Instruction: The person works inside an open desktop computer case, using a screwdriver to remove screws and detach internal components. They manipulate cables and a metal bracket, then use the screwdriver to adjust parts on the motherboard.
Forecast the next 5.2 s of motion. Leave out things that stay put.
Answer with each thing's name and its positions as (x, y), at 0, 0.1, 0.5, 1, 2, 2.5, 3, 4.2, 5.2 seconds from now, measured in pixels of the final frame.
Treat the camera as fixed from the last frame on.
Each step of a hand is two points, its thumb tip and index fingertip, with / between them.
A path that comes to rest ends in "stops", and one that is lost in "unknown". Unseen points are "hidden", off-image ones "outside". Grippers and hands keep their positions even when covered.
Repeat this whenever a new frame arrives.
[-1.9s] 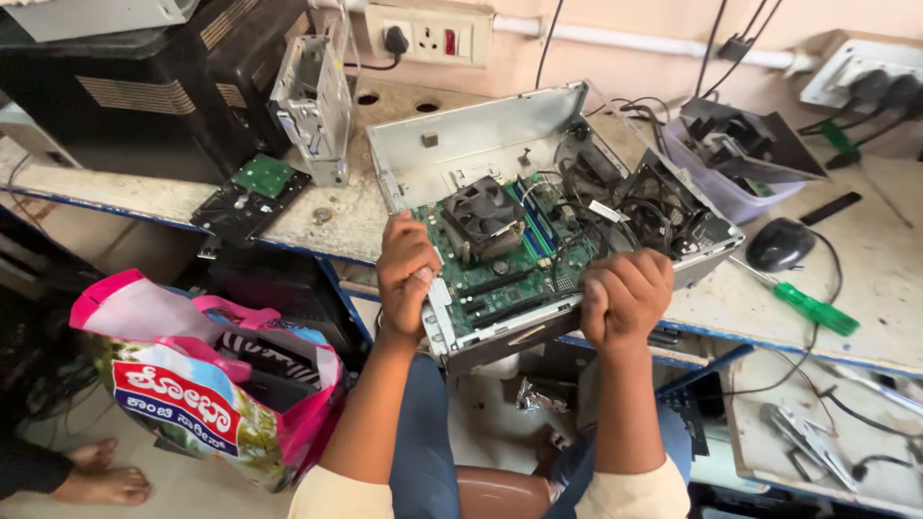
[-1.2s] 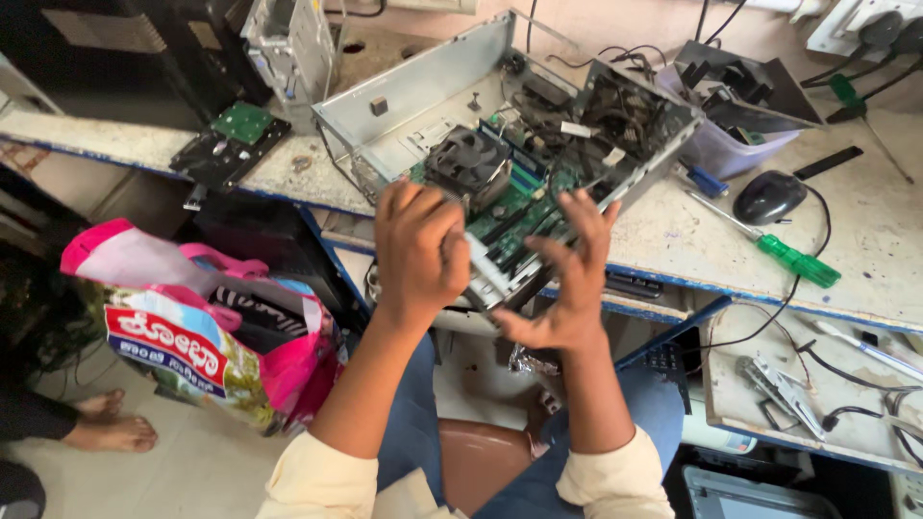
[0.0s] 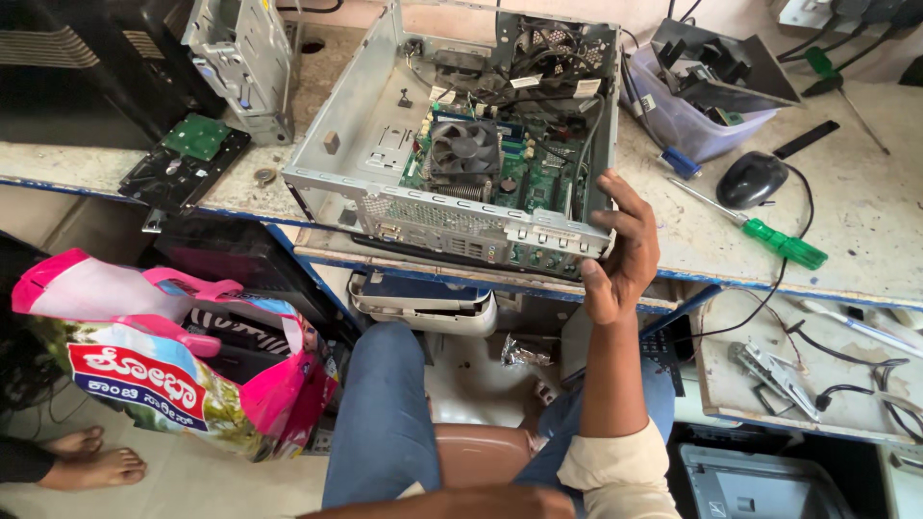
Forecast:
open desktop computer case: (469, 144) (465, 142) (466, 137) (462, 138) (460, 140) (464, 139) (465, 130) (458, 128) (449, 127)
right hand: (585, 258)/(597, 216) (582, 259)/(594, 215) (580, 251)/(598, 209) (574, 252)/(596, 209) (557, 225)/(568, 212) (555, 222)/(568, 210) (563, 218)/(567, 209) (568, 200)/(564, 207) (545, 237)/(554, 216)

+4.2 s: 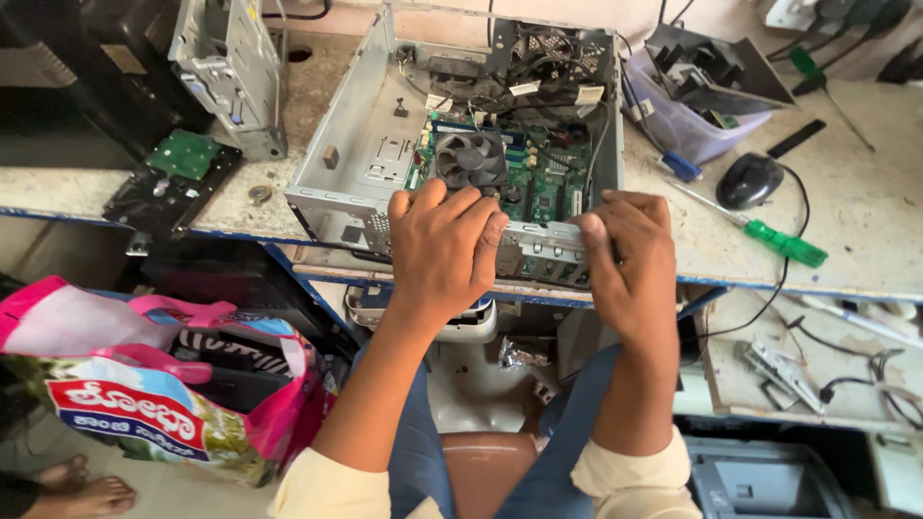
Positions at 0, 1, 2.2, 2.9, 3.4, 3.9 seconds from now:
open desktop computer case: (469, 148) (459, 147) (496, 146) (492, 152) (474, 152) (470, 151)
perforated metal slot cover: hidden hidden (786, 376) (783, 366) (788, 370) (753, 291)
left hand: (502, 215)/(494, 216) (530, 257)/(489, 222) (525, 250)/(512, 220) (523, 248)/(509, 215) (511, 249)/(496, 216) (510, 250)/(494, 219)
right hand: (586, 219)/(580, 224) (564, 258)/(571, 235) (774, 390)/(793, 361) (777, 382)/(785, 364) (776, 373)/(794, 373) (715, 293)/(740, 281)

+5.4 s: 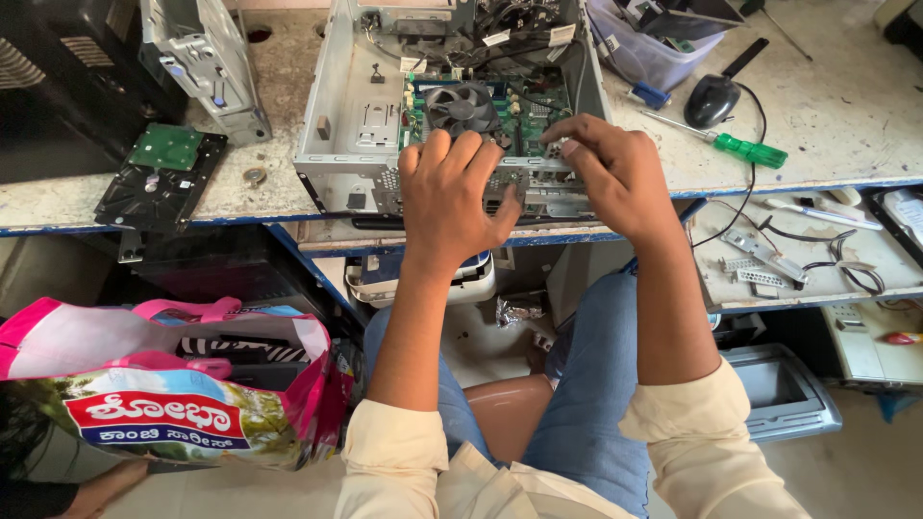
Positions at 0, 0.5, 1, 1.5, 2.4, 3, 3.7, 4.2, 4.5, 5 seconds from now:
perforated metal slot cover: (564, 147) (547, 158) (542, 164) (548, 155) (539, 140) (536, 164) (533, 171) (533, 173) stops
right hand: (567, 148)/(550, 138) (558, 153)/(546, 148) (543, 209)/(545, 157) (558, 155)/(560, 162) (552, 142)/(540, 119) (553, 157)/(532, 145) (563, 161)/(536, 155) (567, 177)/(533, 159) (566, 202)/(529, 144) (552, 193)/(537, 155)

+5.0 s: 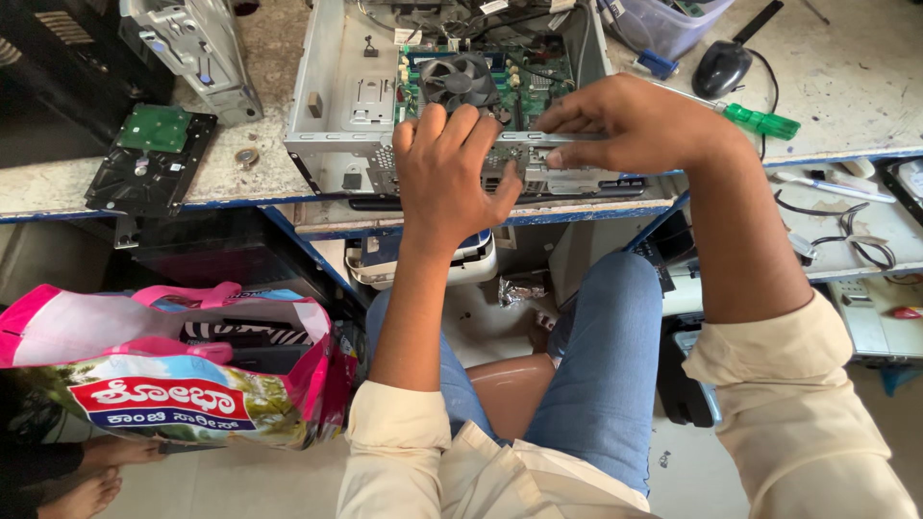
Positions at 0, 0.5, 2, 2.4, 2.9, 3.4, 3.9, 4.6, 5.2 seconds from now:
open desktop computer case: (453, 81) (455, 82) (455, 78) (450, 82) (451, 82) (452, 82) (454, 81) (455, 92) (483, 71)
perforated metal slot cover: (769, 256) (769, 256) (769, 256) (769, 256) (769, 256) (769, 256) (769, 256) (788, 259) (798, 262)
right hand: (555, 166)/(540, 127) (554, 159)/(542, 132) (549, 157)/(530, 121) (553, 153)/(533, 99) (552, 154)/(535, 116) (553, 156)/(541, 120) (552, 158)/(540, 112) (568, 146)/(573, 60) (791, 281)/(790, 250)

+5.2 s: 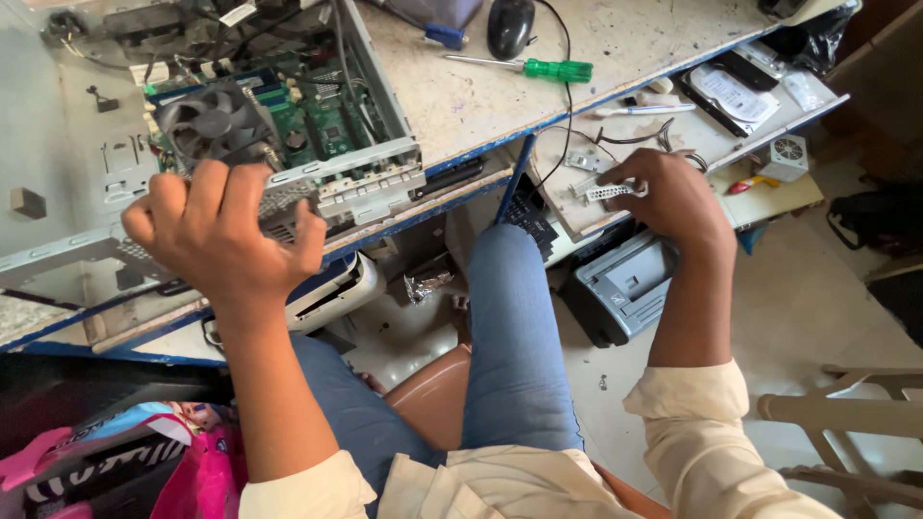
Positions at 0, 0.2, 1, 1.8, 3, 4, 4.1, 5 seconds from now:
open desktop computer case: (202, 123) (203, 122) (175, 149) (171, 149) (168, 150) (164, 155) stops
perforated metal slot cover: (611, 190) (601, 191) (313, 157) (313, 193) (303, 191) (304, 203) (305, 204) (297, 199)
left hand: (301, 202)/(268, 186) (304, 202)/(268, 185) (297, 213)/(253, 192) stops
right hand: (613, 209)/(603, 181) (600, 207)/(589, 188) (373, 134)/(341, 127) (342, 188)/(309, 160) (303, 163)/(352, 162) (360, 223)/(312, 154) (344, 194)/(309, 155) (345, 189)/(288, 134)

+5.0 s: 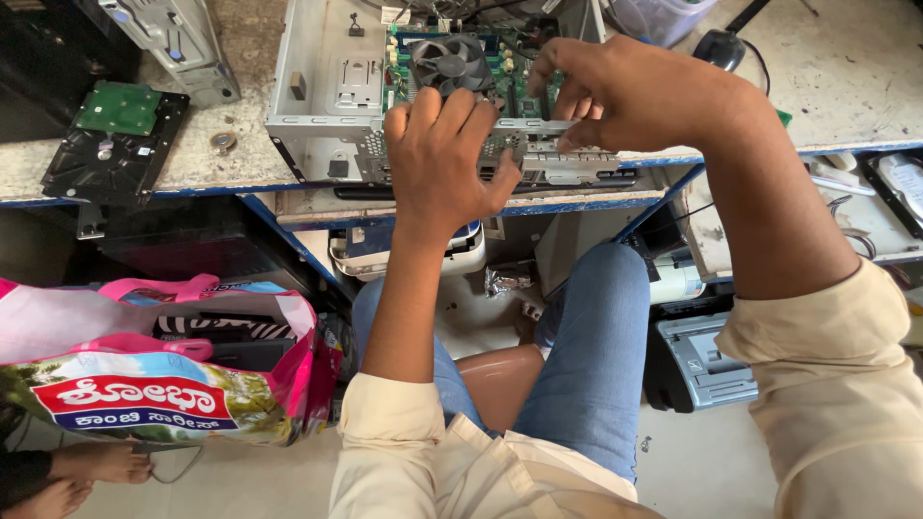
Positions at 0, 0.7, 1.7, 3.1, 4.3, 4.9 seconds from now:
right hand: (564, 148)/(541, 84) (570, 149)/(552, 85) (554, 142)/(552, 83) (567, 139)/(578, 99) stops

